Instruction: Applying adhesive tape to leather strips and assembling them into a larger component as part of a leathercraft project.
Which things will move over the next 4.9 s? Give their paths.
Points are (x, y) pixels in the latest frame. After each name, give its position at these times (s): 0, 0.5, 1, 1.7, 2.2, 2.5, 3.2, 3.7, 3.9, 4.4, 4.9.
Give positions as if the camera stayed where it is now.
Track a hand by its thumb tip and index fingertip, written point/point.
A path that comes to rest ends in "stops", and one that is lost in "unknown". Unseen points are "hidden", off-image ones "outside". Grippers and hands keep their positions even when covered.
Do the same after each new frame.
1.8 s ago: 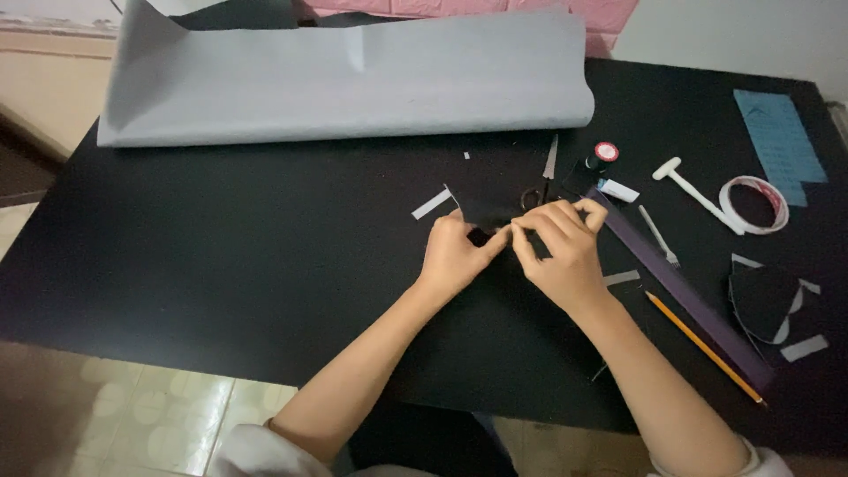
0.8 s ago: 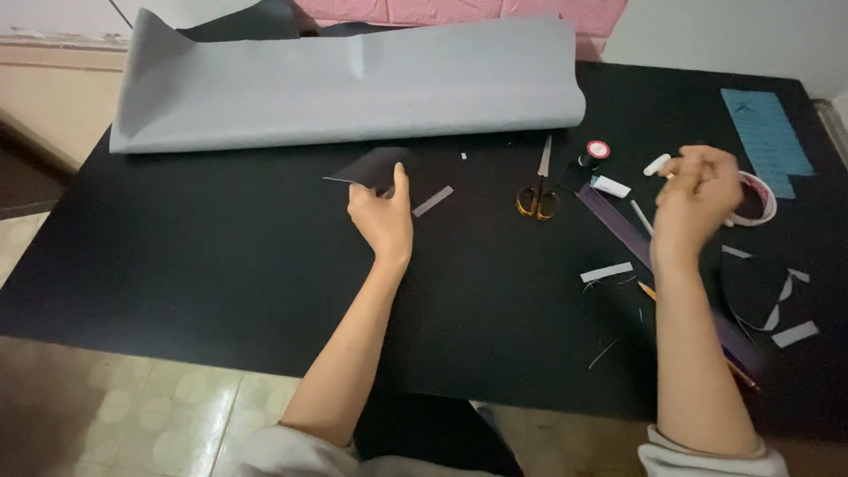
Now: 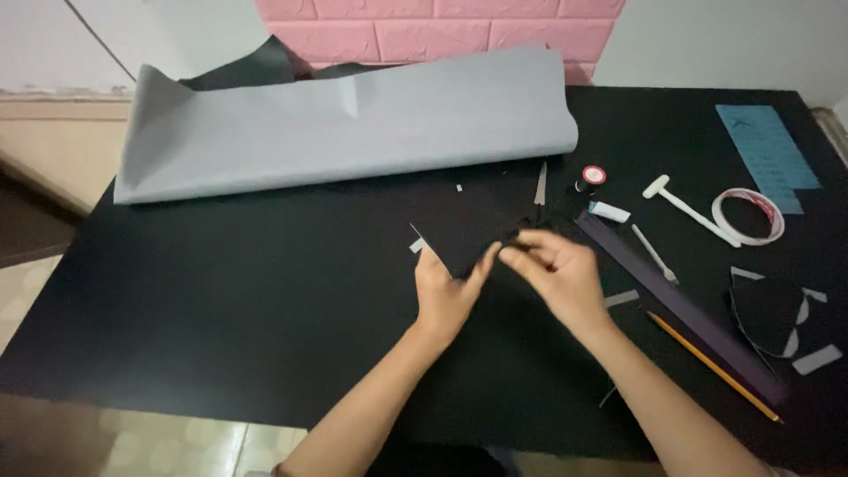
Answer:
black leather piece with strap: (466, 249) (426, 213) (447, 219) (479, 247) (475, 241) (473, 241) (469, 247) (489, 246) (482, 238) (498, 220) (497, 238)
left hand: (495, 249)/(484, 238) (455, 222)/(449, 239) (462, 225)/(463, 235) (506, 250)/(499, 247) (506, 252)/(496, 244) (510, 248)/(499, 243) (492, 254)/(489, 261) (489, 275)/(477, 290) (493, 261)/(487, 271) (494, 252)/(500, 242) (500, 267)/(504, 272)
right hand: (503, 253)/(507, 241) (531, 263)/(522, 279) (607, 258)/(601, 207) (520, 258)/(515, 250) (520, 259)/(512, 251) (520, 257)/(513, 251) (514, 258)/(505, 261) (523, 259)/(510, 258) (524, 258)/(511, 255) (518, 258)/(511, 255) (531, 261)/(520, 259)

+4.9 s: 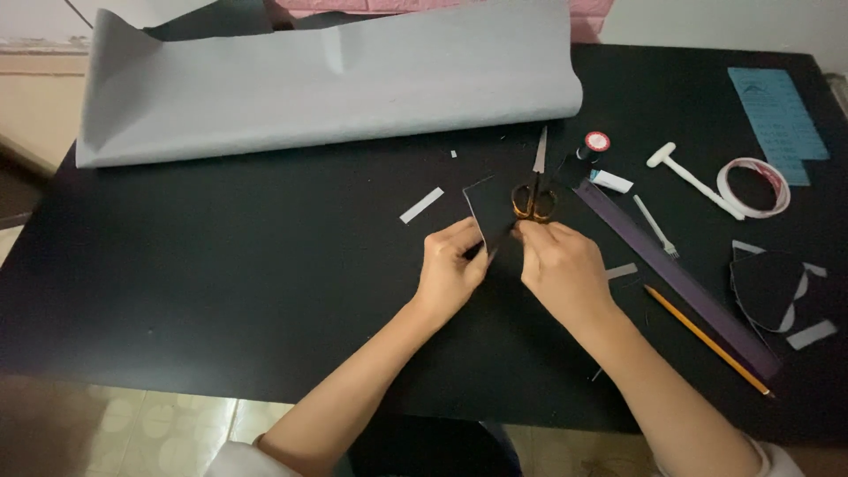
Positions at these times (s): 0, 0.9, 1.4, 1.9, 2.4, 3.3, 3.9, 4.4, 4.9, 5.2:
black leather piece with strap: (494, 209) (483, 200) (486, 212) (492, 217) (490, 214) (488, 213) (488, 212) (472, 198) (457, 186) (434, 178)
left hand: (497, 240)/(500, 245) (516, 230)/(516, 230) (491, 216)/(492, 213) (497, 225)/(499, 220) (498, 225)/(503, 220) (504, 230)/(500, 220) (506, 224)/(503, 217) (479, 219)/(483, 211) (475, 200)/(466, 186) (459, 197)/(449, 201)
right hand: (530, 234)/(518, 231) (511, 222)/(517, 228) (534, 217)/(520, 212) (518, 226)/(512, 210) (516, 217)/(512, 217) (520, 216)/(517, 218) (588, 177)/(588, 180) (654, 160)/(660, 160) (481, 295)/(487, 309) (533, 262)/(534, 279)

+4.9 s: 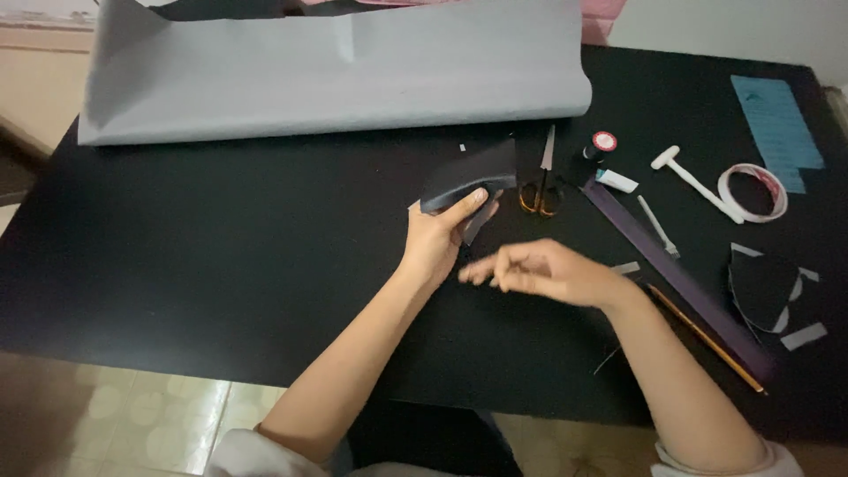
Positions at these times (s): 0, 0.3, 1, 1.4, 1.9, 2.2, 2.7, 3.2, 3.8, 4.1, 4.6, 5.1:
black leather piece with strap: (470, 176) (448, 168) (450, 181) (445, 174) (407, 173) (356, 171) (389, 161) (479, 189) (489, 216) (487, 208) (469, 187) (443, 171)
sewing needle with thread: hidden hidden (688, 146) hidden hidden hidden hidden (540, 218) (515, 226) (516, 225) (537, 226) hidden
left hand: (488, 191)/(479, 177) (472, 187)/(461, 191) (464, 187)/(468, 188) (456, 185)/(456, 197) (420, 173)/(424, 189) (364, 169)/(377, 180) (401, 163)/(403, 162) (477, 183)/(506, 187) (494, 199)/(498, 232) (497, 206)/(497, 218) (479, 190)/(479, 192) (448, 174)/(453, 171)
right hand: (494, 284)/(498, 298) (547, 252)/(547, 270) (677, 159)/(680, 162) (729, 145)/(729, 149) (825, 168)/(819, 178) outside (820, 158)/(797, 142) (557, 205)/(552, 204) (522, 219)/(518, 218) (531, 218)/(528, 215) (559, 208)/(548, 212) (663, 172)/(659, 169)

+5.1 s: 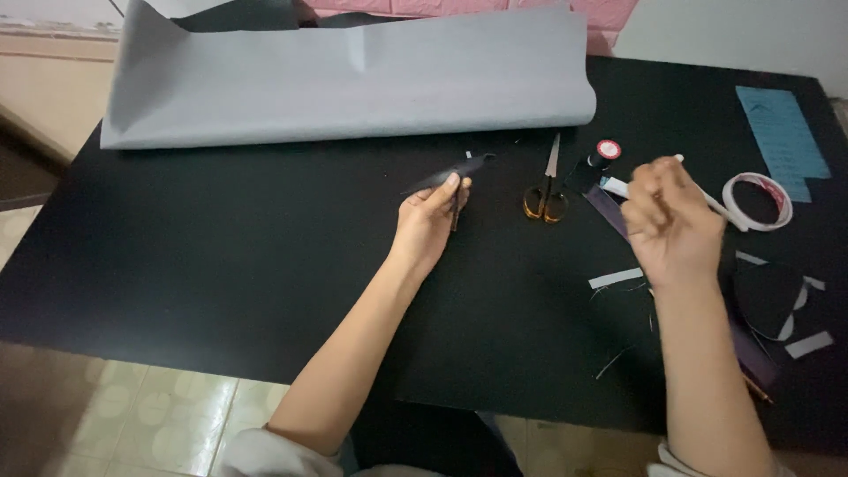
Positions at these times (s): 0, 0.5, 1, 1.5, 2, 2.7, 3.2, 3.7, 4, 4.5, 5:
black leather piece with strap: (450, 175) (494, 202) (510, 217) (499, 203) (496, 187) (516, 223) (493, 197) (488, 198) (495, 196) (526, 221) (527, 217)
sewing needle with thread: hidden hidden hidden hidden (531, 207) (540, 212) (546, 214) (554, 212) hidden hidden hidden
left hand: (455, 178)/(460, 175) (501, 201)/(505, 215) (517, 223)/(515, 202) (498, 195)/(511, 195) (482, 190)/(510, 187) (513, 221)/(491, 251) (513, 216)/(506, 213) (512, 215)/(509, 217) (513, 219)/(511, 227) (529, 223)/(530, 236) (529, 239)/(524, 198)
right hand: (664, 177)/(660, 173) (525, 227)/(528, 203) (520, 231)/(539, 249) (515, 232)/(516, 219) (547, 209)/(539, 212) (520, 229)/(534, 251) (553, 206)/(551, 213) (559, 206)/(557, 215) (574, 215)/(573, 230) (569, 223)/(565, 210) (555, 204)/(559, 222)

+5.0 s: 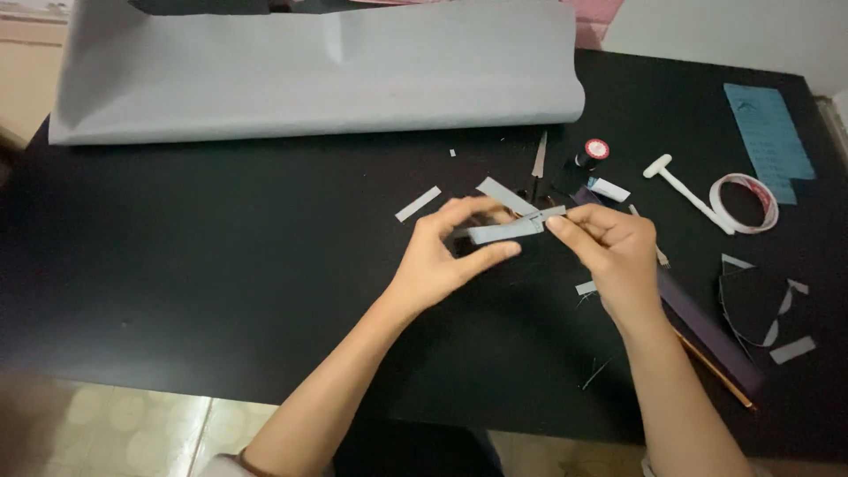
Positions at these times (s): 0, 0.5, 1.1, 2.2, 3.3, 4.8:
black leather piece with strap: (513, 228) (495, 216) (496, 232) (495, 243) (485, 246) (432, 186)
left hand: (515, 253)/(510, 208) (497, 223)/(494, 210) (498, 220)/(502, 218) (502, 221)/(504, 225) (488, 219)/(493, 221) (440, 192)/(439, 188)
right hand: (543, 214)/(546, 233) (582, 226)/(553, 205) (532, 224)/(527, 225) (526, 224)/(522, 225) (525, 227)/(534, 208) (772, 158)/(764, 165)

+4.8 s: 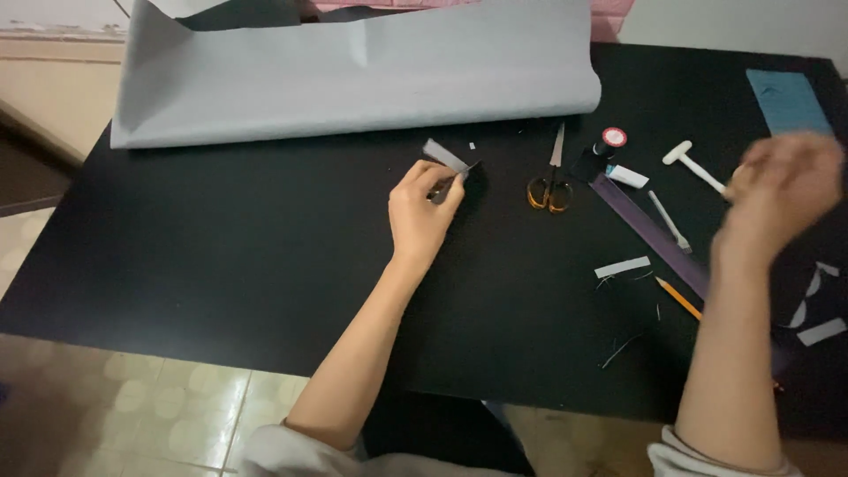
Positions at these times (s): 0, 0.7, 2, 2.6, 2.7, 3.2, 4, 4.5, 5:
black leather piece with strap: (453, 172) (515, 208) (524, 241) (518, 261) (516, 264) (524, 262) (517, 267) stops
sewing needle with thread: hidden hidden (543, 217) (536, 269) (535, 278) (526, 273) stops
scissors with amber handles: (554, 167) (554, 167) (554, 167) (554, 167) (554, 167) (558, 167) (620, 288) (583, 290) (585, 289)
left hand: (460, 178)/(460, 174) (523, 211)/(522, 205) (513, 225)/(514, 198) (529, 248)/(525, 242) (532, 246)/(530, 243) (518, 253)/(518, 247) (521, 235)/(514, 236) stops
right hand: (788, 135)/(780, 141) (539, 217)/(550, 185) (550, 208)/(544, 208) (530, 274)/(531, 278) (529, 263)/(533, 271) (542, 185)/(559, 198) (624, 336)/(660, 328) (593, 328)/(637, 317) (600, 329)/(627, 306)

